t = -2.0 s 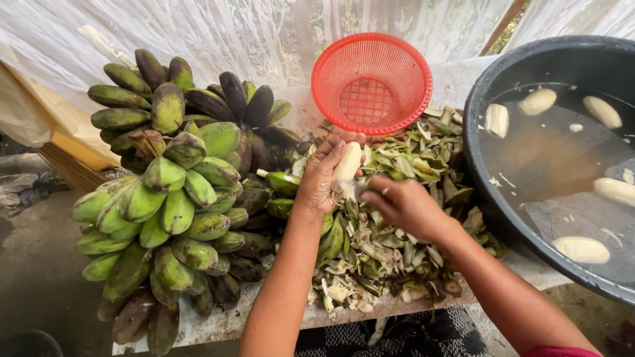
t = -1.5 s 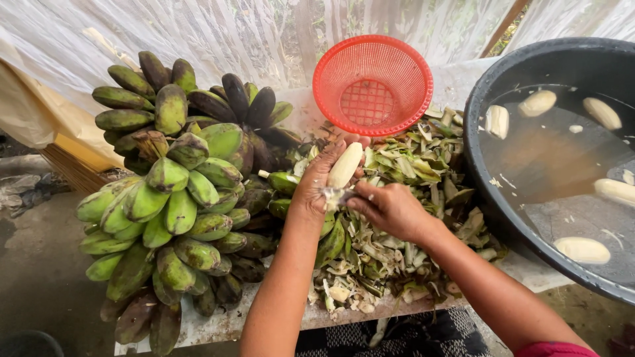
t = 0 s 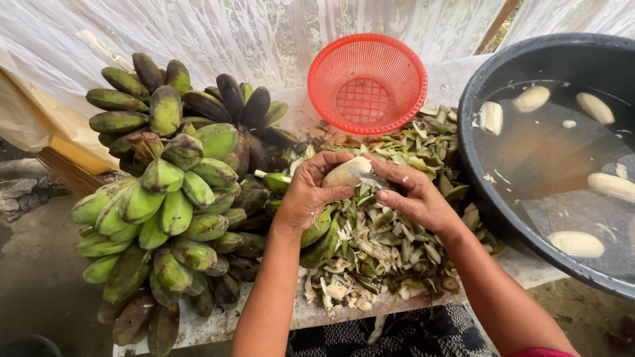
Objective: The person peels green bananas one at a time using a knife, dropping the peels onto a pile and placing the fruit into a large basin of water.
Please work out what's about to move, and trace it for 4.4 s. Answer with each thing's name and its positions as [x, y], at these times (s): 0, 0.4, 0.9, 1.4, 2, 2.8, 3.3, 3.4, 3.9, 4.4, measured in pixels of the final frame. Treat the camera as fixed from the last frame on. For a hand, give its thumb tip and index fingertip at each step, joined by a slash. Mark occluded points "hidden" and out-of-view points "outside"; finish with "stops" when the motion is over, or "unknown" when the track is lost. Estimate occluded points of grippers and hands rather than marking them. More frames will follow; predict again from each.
kitchen knife: [380, 182] [396, 175] [399, 181] [393, 171] [380, 177] [390, 165] [373, 180] [375, 176] [365, 187] [416, 194]
peeled pale banana: [346, 174] [356, 176] [354, 168] [353, 168] [360, 166] [359, 167] [345, 167] [346, 164] [352, 164] [343, 158]
left hand: [352, 192]/[350, 160] [360, 193]/[358, 160] [363, 186]/[357, 150] [367, 183]/[359, 148] [338, 164]/[354, 144] [340, 164]/[350, 137] [328, 159]/[347, 137] [328, 155]/[344, 133] [334, 158]/[338, 138] [343, 162]/[327, 134]
right hand: [378, 196]/[368, 161] [403, 160]/[383, 162] [395, 172]/[389, 182] [392, 173]/[388, 184] [384, 183]/[378, 186] [391, 171]/[391, 182] [375, 190]/[374, 194] [377, 189]/[376, 192] [371, 199]/[378, 191] [414, 174]/[390, 161]

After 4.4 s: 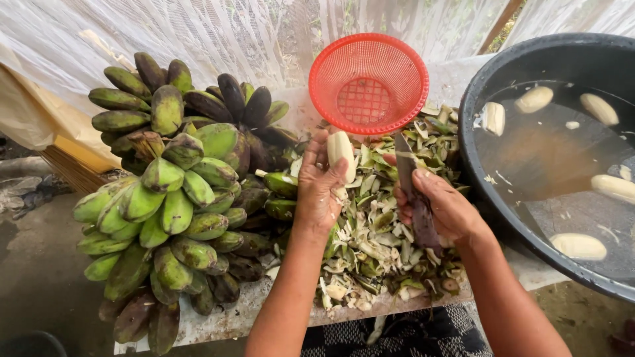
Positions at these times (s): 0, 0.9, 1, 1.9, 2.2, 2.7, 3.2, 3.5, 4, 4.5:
kitchen knife: [415, 193] [403, 180] [401, 181] [385, 191] [385, 187] [404, 203] [439, 187] [340, 182] [391, 184] [413, 215]
peeled pale banana: [341, 157] [359, 159] [358, 157] [366, 171] [365, 171] [385, 183] [563, 135] stops
single green banana: [282, 183] [282, 183] [282, 183] [282, 183] [282, 183] [282, 183] [292, 185] [321, 184] [371, 180] [416, 173]
small bunch of green bananas: [285, 211] [285, 211] [285, 211] [285, 211] [285, 211] [285, 211] [306, 220] [320, 232] [328, 235] [328, 233]
left hand: [343, 161]/[326, 133] [348, 166]/[350, 145] [348, 166]/[348, 144] [368, 194]/[358, 156] [369, 192]/[359, 157] [391, 202]/[384, 174] [299, 180]/[271, 158] [333, 189]/[307, 151] [337, 189]/[333, 178] [334, 179]/[330, 180]
right hand: [413, 173]/[390, 160] [408, 168]/[385, 148] [390, 190]/[379, 157] [383, 203]/[381, 162] [381, 198]/[379, 159] [402, 186]/[384, 187] [472, 148]/[425, 139] [322, 220]/[327, 154] [362, 196]/[362, 173] [415, 180]/[419, 163]

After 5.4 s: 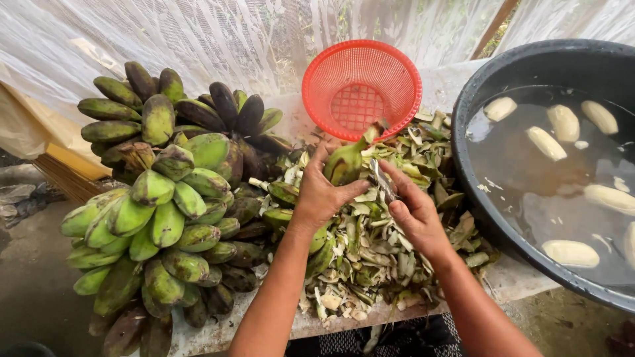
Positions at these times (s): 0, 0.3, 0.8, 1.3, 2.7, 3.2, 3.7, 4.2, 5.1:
kitchen knife: [386, 186] [374, 189] [374, 203] [394, 187] [379, 206] [401, 192] [358, 197] [342, 200] [344, 186]
single green banana: [347, 161] [354, 172] [356, 184] [364, 204] [338, 181] [335, 186] [331, 167] [326, 168] [329, 172]
left hand: [369, 182]/[352, 152] [371, 200]/[372, 168] [367, 219]/[380, 171] [379, 226]/[377, 199] [338, 192]/[332, 170] [319, 188]/[333, 164] [315, 144]/[333, 146] [304, 150]/[327, 146] [315, 159]/[332, 152]
right hand: [392, 207]/[385, 175] [385, 210]/[372, 175] [378, 217]/[379, 197] [405, 171]/[382, 182] [385, 201]/[375, 184] [416, 167]/[382, 157] [358, 213]/[362, 166] [339, 213]/[336, 168] [349, 201]/[351, 162]

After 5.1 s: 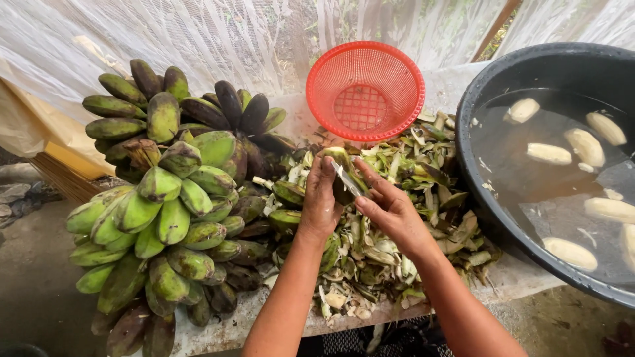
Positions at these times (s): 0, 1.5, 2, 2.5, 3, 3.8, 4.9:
kitchen knife: [352, 185] [409, 200] [384, 169] [349, 188] [384, 188] [363, 192] [383, 196]
single green banana: [338, 172] [320, 173] [335, 166] [334, 165] [345, 173] [343, 166] [354, 172]
left hand: [323, 159]/[340, 152] [304, 148]/[328, 153] [318, 153]/[330, 143] [313, 155]/[327, 139] [327, 158]/[339, 143] [336, 168]/[335, 139] [341, 168]/[344, 151]
right hand: [357, 201]/[358, 162] [412, 176]/[393, 175] [382, 183]/[393, 151] [352, 203]/[352, 168] [388, 162]/[377, 162] [359, 182]/[351, 148] [389, 173]/[372, 156]

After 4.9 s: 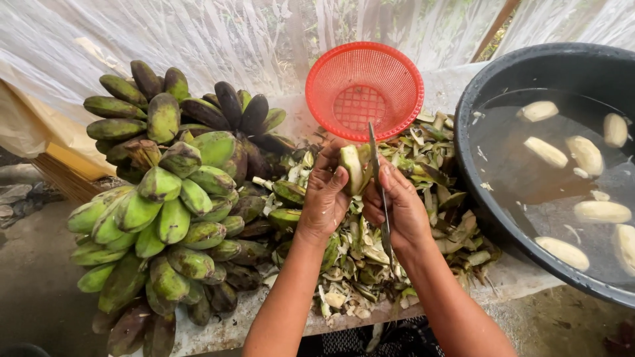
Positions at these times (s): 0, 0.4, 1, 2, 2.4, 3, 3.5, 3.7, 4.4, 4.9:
kitchen knife: [381, 193] [387, 197] hidden [358, 185] [379, 205] [366, 183] [361, 182] [384, 192] [354, 202] [356, 187]
single green banana: [352, 170] [361, 171] [325, 159] [335, 164] [342, 165] [340, 168] [345, 166] [360, 174] [337, 167] [341, 170]
left hand: [339, 166]/[342, 148] [378, 192]/[364, 148] [301, 152]/[323, 142] [315, 155]/[331, 140] [320, 155]/[335, 136] [320, 158]/[334, 136] [343, 166]/[344, 140] [367, 181]/[360, 150] [317, 159]/[329, 139] [319, 157]/[337, 140]
right hand: [387, 171]/[370, 154] [398, 171]/[381, 168] [426, 175]/[408, 164] [360, 196]/[355, 172] [385, 187]/[374, 175] [369, 195]/[386, 154] [362, 185]/[360, 158] [381, 167]/[367, 161] [350, 216]/[353, 166] [361, 203]/[358, 177]

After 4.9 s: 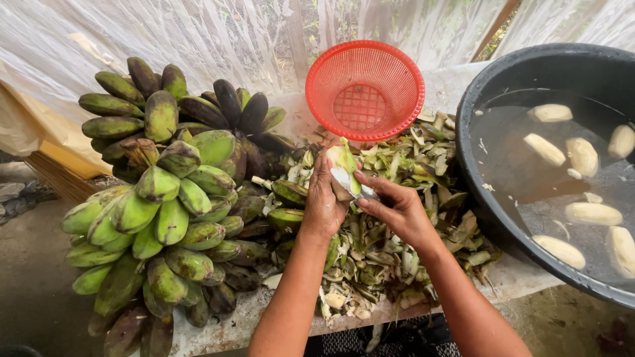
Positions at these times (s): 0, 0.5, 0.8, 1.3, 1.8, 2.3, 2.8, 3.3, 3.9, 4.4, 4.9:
kitchen knife: [357, 187] [409, 153] [358, 200] [361, 178] [408, 156] [356, 172] [404, 177] [354, 197] [339, 200] [375, 209] [375, 169]
left hand: [321, 158]/[338, 140] [322, 158]/[348, 151] [327, 161]/[350, 153] [333, 158]/[353, 150] [321, 140]/[343, 137] [338, 153]/[349, 148] [334, 157]/[347, 147] [319, 148]/[334, 142] [315, 153]/[328, 145] [335, 155]/[346, 145] [320, 153]/[339, 142]
right hand: [363, 204]/[359, 177] [407, 170]/[421, 144] [358, 213]/[364, 167] [365, 192]/[362, 164] [407, 171]/[434, 139] [357, 186]/[360, 155] [410, 150]/[390, 142] [359, 214]/[359, 178] [340, 213]/[342, 176] [379, 193]/[371, 182] [378, 194]/[400, 148]

